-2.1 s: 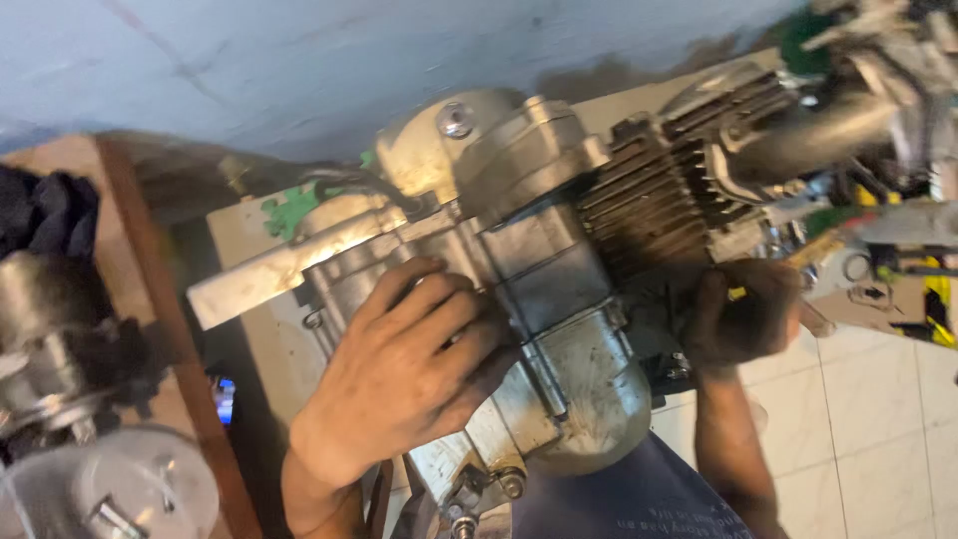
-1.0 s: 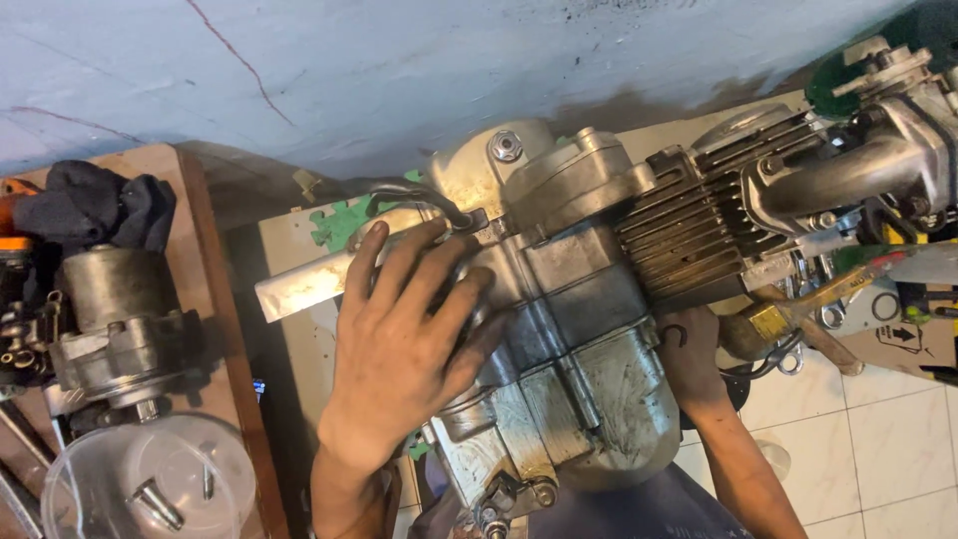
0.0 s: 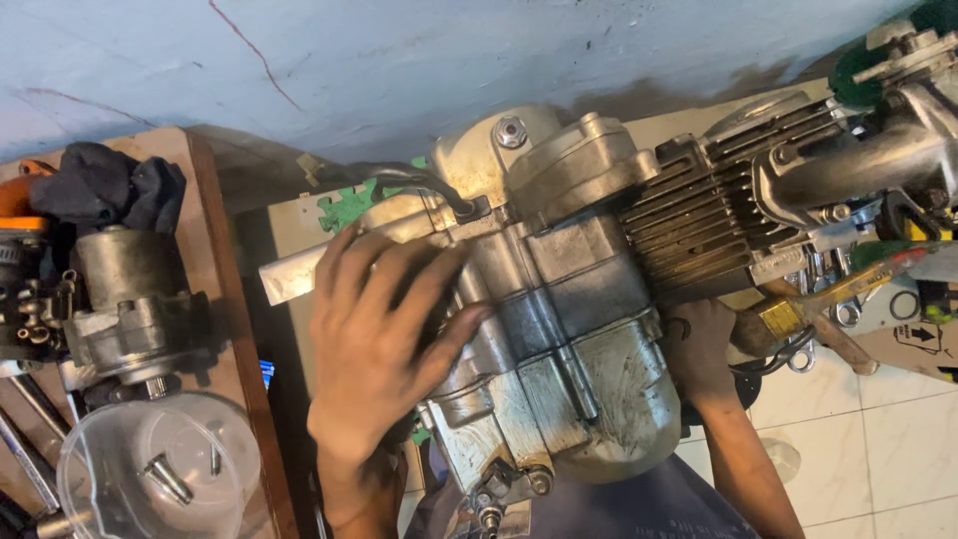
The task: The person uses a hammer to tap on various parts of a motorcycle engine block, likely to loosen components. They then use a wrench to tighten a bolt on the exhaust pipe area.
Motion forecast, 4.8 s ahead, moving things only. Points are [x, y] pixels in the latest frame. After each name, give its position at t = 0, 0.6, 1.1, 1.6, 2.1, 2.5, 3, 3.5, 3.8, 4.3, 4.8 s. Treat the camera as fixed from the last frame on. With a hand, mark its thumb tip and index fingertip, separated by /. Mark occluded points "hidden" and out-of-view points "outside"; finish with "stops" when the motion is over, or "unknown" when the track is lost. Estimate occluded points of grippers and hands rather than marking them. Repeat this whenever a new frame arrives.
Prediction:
left hand: [487, 309]/[458, 248] [586, 396]/[579, 344] [567, 372]/[556, 339] [564, 371]/[555, 339] [554, 369]/[552, 347] [534, 354]/[531, 328] [513, 356]/[507, 328] [519, 354]/[517, 326] [531, 353]/[528, 325] [514, 351]/[505, 319] [606, 384]/[606, 332]
right hand: [673, 314]/[676, 327] [698, 328]/[703, 301] [703, 308]/[711, 295] [707, 298]/[715, 280] [728, 299]/[745, 305] [705, 297]/[740, 283] [698, 277]/[716, 268] [697, 279]/[714, 267] [685, 288]/[702, 272] [688, 289]/[695, 267] [773, 274]/[807, 252]

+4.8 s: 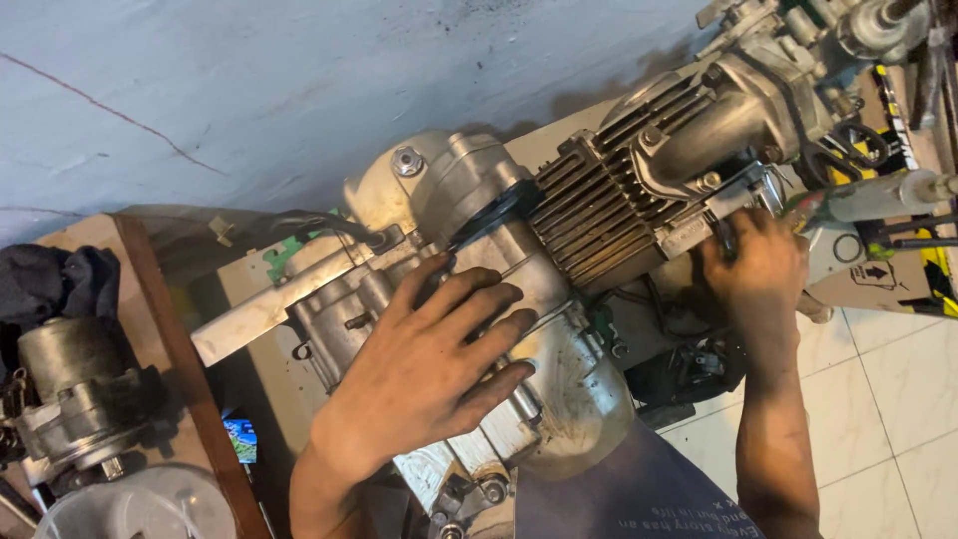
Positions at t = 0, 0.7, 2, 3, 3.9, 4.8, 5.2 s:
yellow paintbrush with red tip: [793, 223] [772, 243] hidden hidden hidden [173, 439] [207, 427]
left hand: [527, 372]/[520, 324] [516, 395]/[503, 349] [469, 383]/[454, 324] [459, 388]/[440, 348] [462, 392]/[448, 332] [446, 393]/[385, 286] [462, 400]/[382, 270]
right hand: [711, 240]/[736, 213] [690, 275]/[717, 249] [502, 308]/[559, 246] [508, 321]/[557, 268] [581, 285]/[648, 255] [444, 364]/[418, 347] [518, 397]/[492, 367]

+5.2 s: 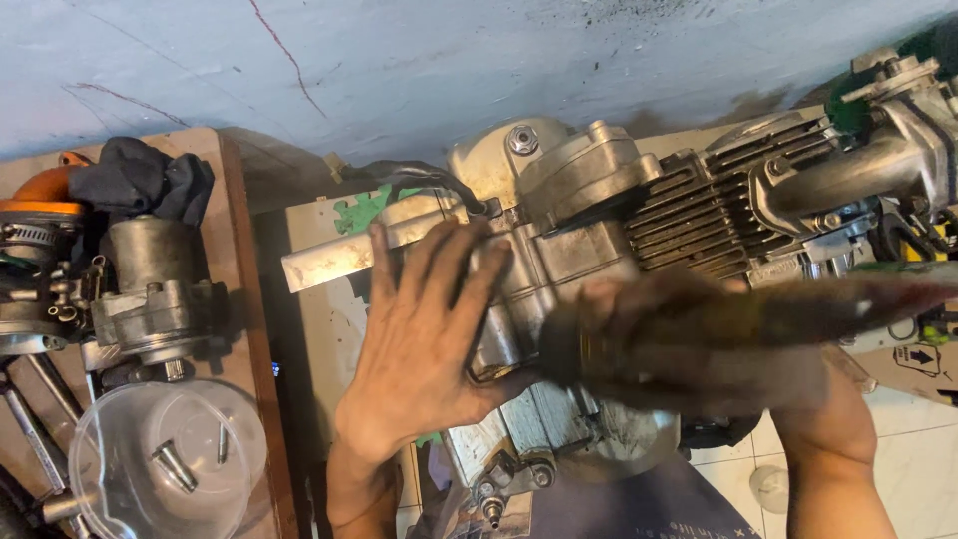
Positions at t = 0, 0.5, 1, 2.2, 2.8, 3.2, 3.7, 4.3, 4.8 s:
yellow paintbrush with red tip: [726, 322] [625, 299] [730, 277] [728, 297] [728, 309] [801, 283] [771, 257] [781, 236] [775, 237]
left hand: [537, 386]/[497, 242] [530, 377]/[496, 223] [535, 379]/[532, 292] [536, 374]/[509, 315] [542, 372]/[515, 312] [549, 360]/[534, 309] [536, 366]/[516, 275] [517, 376]/[476, 238] [511, 378]/[457, 228]
right hand: [595, 395]/[582, 359] [543, 311]/[529, 246] [604, 378]/[631, 333] [581, 340]/[633, 304] [579, 340]/[633, 312] [647, 365]/[696, 323] [622, 263]/[676, 247] [644, 244]/[682, 221] [638, 242]/[678, 221]

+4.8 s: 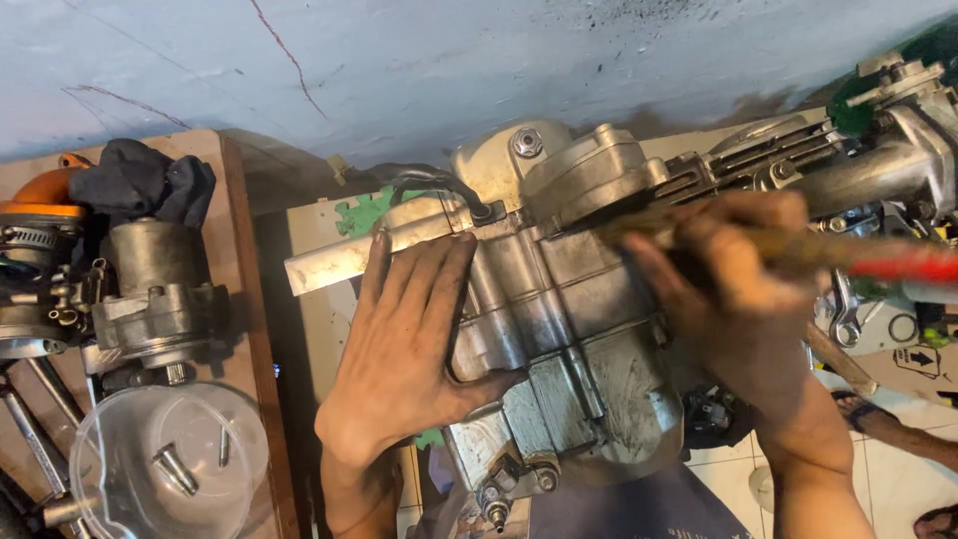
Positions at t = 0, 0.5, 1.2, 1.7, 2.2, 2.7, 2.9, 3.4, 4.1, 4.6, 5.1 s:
yellow paintbrush with red tip: [778, 247] [798, 256] [797, 255] [803, 289] [792, 275] [680, 258] [693, 266] [747, 257] [788, 256] [733, 293] [788, 270]
left hand: [514, 382]/[464, 233] [522, 381]/[513, 277] [542, 372]/[523, 285] [539, 381]/[530, 295] [509, 383]/[487, 266] [482, 377]/[442, 277] [467, 351]/[437, 278] [468, 329]/[454, 316] [446, 328]/[428, 315] [470, 331]/[459, 315] [452, 328]/[436, 319]
right hand: [642, 249]/[683, 230] [665, 256]/[710, 231] [650, 271]/[698, 247] [637, 319]/[711, 271] [662, 282]/[716, 267] [542, 325]/[574, 275] [555, 341]/[561, 299] [609, 293]/[658, 257] [651, 243]/[702, 239] [582, 299]/[621, 281] [640, 270]/[707, 253]

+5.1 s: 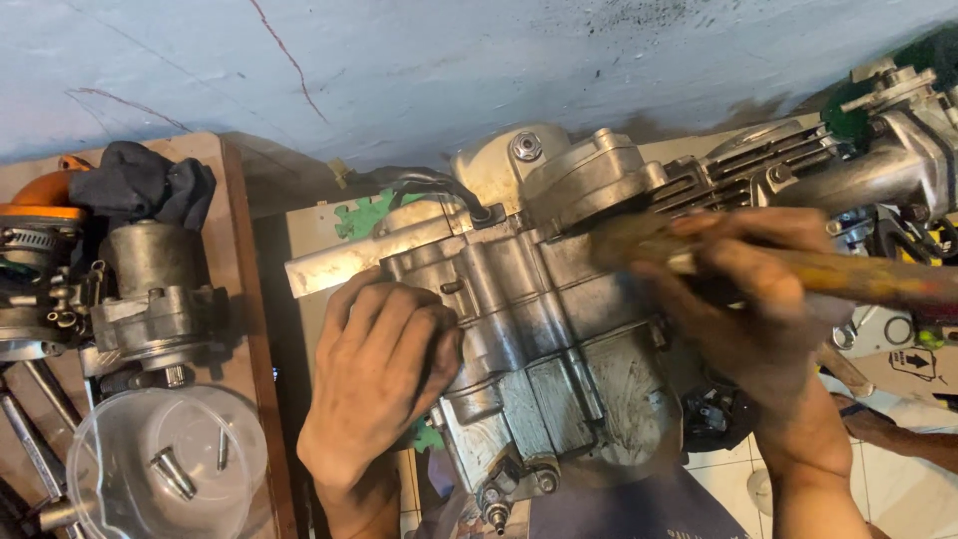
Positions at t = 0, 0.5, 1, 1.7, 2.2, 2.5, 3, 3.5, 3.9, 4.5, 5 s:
yellow paintbrush with red tip: [786, 269] [783, 231] [774, 207] [797, 246] [801, 252] [744, 299] [758, 328] [660, 292] [596, 235] [585, 211] [551, 265]
left hand: [452, 330]/[435, 321] [447, 344]/[432, 327] [425, 359]/[440, 324] [482, 344]/[455, 330] [526, 379]/[532, 301] [543, 347]/[546, 312] [453, 368]/[443, 348] [439, 384]/[420, 361] [452, 396]/[437, 371] [435, 375]/[418, 343] [450, 362]/[434, 327]
right hand: [639, 270]/[706, 253] [643, 239]/[682, 225] [651, 244]/[689, 219] [664, 256]/[719, 233] [665, 254]/[699, 227] [600, 311]/[632, 288] [659, 367]/[692, 327] [541, 364]/[556, 331] [457, 275]/[465, 243] [471, 273]/[465, 247] [529, 255]/[494, 212]

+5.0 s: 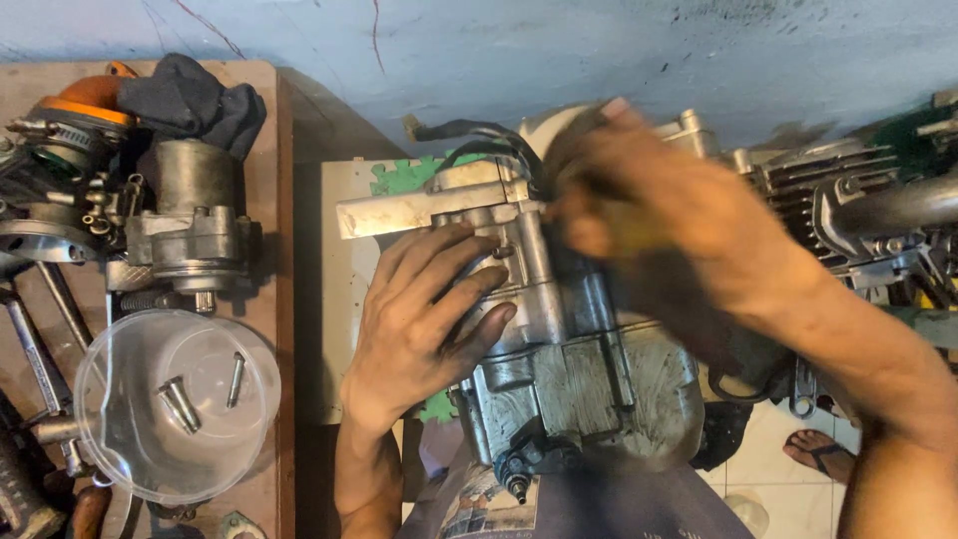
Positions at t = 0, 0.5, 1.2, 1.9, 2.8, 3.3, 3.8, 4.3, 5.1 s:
yellow paintbrush with red tip: [636, 225] [597, 211] [392, 193] [486, 84] [401, 184] [362, 181] [412, 113] [558, 287] [476, 147]
left hand: [506, 312]/[499, 273] [478, 323]/[466, 291] [468, 324]/[457, 287] [433, 296]/[423, 275] [359, 251]/[352, 210] [360, 250]/[358, 220] [373, 265]/[380, 240] [374, 266]/[382, 242] [342, 271]/[341, 254]
right hand: [610, 214]/[590, 161] [578, 229]/[570, 209] [473, 177]/[457, 198] [430, 184]/[433, 144] [468, 194]/[455, 191] [407, 292]/[380, 262] [457, 204]/[445, 177] [510, 240]/[479, 272] [399, 303]/[397, 270]

